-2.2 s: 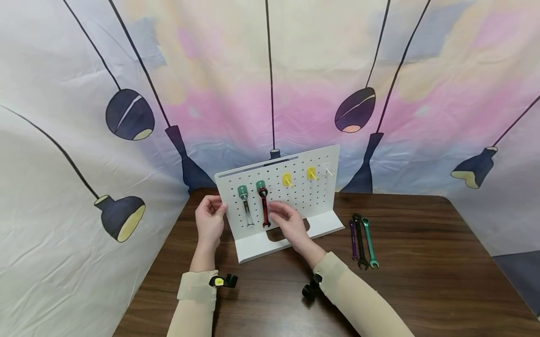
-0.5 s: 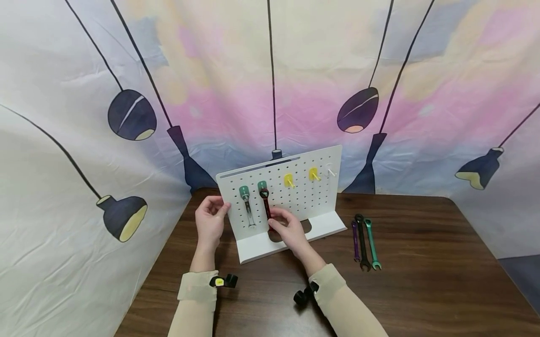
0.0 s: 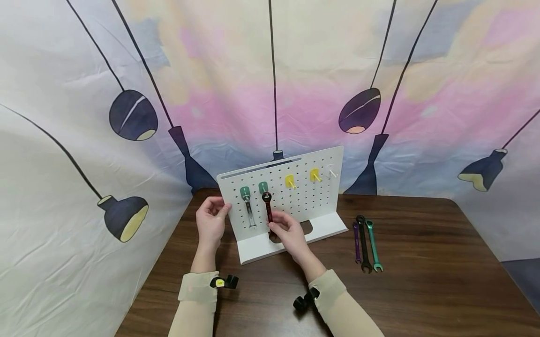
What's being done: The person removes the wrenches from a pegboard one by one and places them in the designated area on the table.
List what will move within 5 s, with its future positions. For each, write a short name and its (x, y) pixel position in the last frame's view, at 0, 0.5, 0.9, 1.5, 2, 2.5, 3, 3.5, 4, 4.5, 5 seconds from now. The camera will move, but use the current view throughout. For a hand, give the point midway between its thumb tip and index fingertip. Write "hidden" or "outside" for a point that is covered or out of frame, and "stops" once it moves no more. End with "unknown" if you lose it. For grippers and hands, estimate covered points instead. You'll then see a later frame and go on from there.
red wrench: (269, 213) (271, 216) (271, 217) (271, 219) (272, 220) (273, 222) (273, 223) (274, 222) (274, 222) (275, 221) (285, 221)
right hand: (262, 221) (263, 222) (263, 222) (265, 224) (266, 223) (265, 225) (266, 226) (266, 226) (266, 225) (268, 224) (277, 225)

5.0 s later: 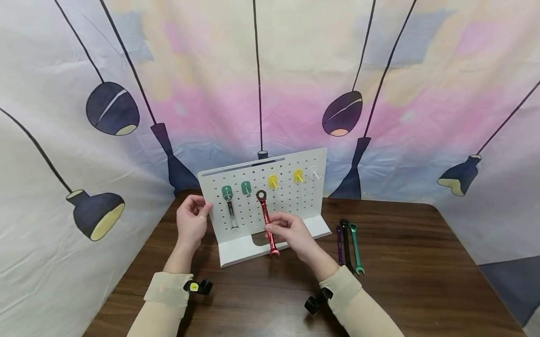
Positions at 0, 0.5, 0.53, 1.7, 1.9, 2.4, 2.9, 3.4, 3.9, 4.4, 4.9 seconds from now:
red wrench: (267, 222) (308, 235) (312, 237) (366, 245) stops
right hand: (259, 225) (301, 237) (305, 237) (362, 244) (362, 246) (362, 247) stops

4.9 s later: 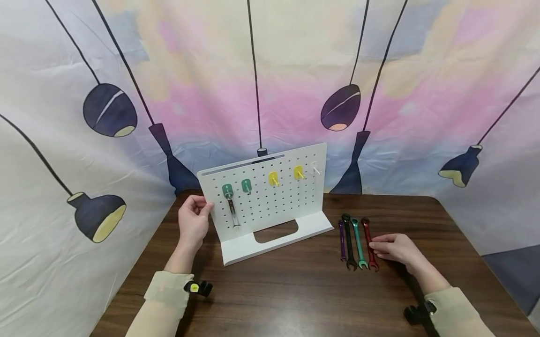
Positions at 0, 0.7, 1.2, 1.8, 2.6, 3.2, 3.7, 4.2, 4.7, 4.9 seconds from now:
right hand: (367, 245) (362, 234) (327, 227) (262, 226) (227, 219) (225, 217) (223, 221) stops

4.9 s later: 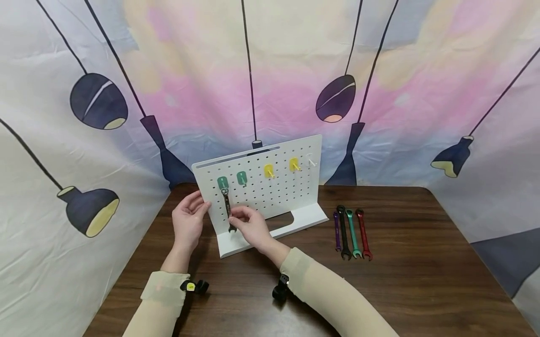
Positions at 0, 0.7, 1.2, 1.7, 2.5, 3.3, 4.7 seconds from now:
silver wrench: (229, 210) (228, 211) (229, 212) (231, 212) (251, 213) (312, 206) (370, 228)
right hand: (221, 216) (221, 217) (221, 220) (224, 219) (244, 220) (305, 210) (365, 231)

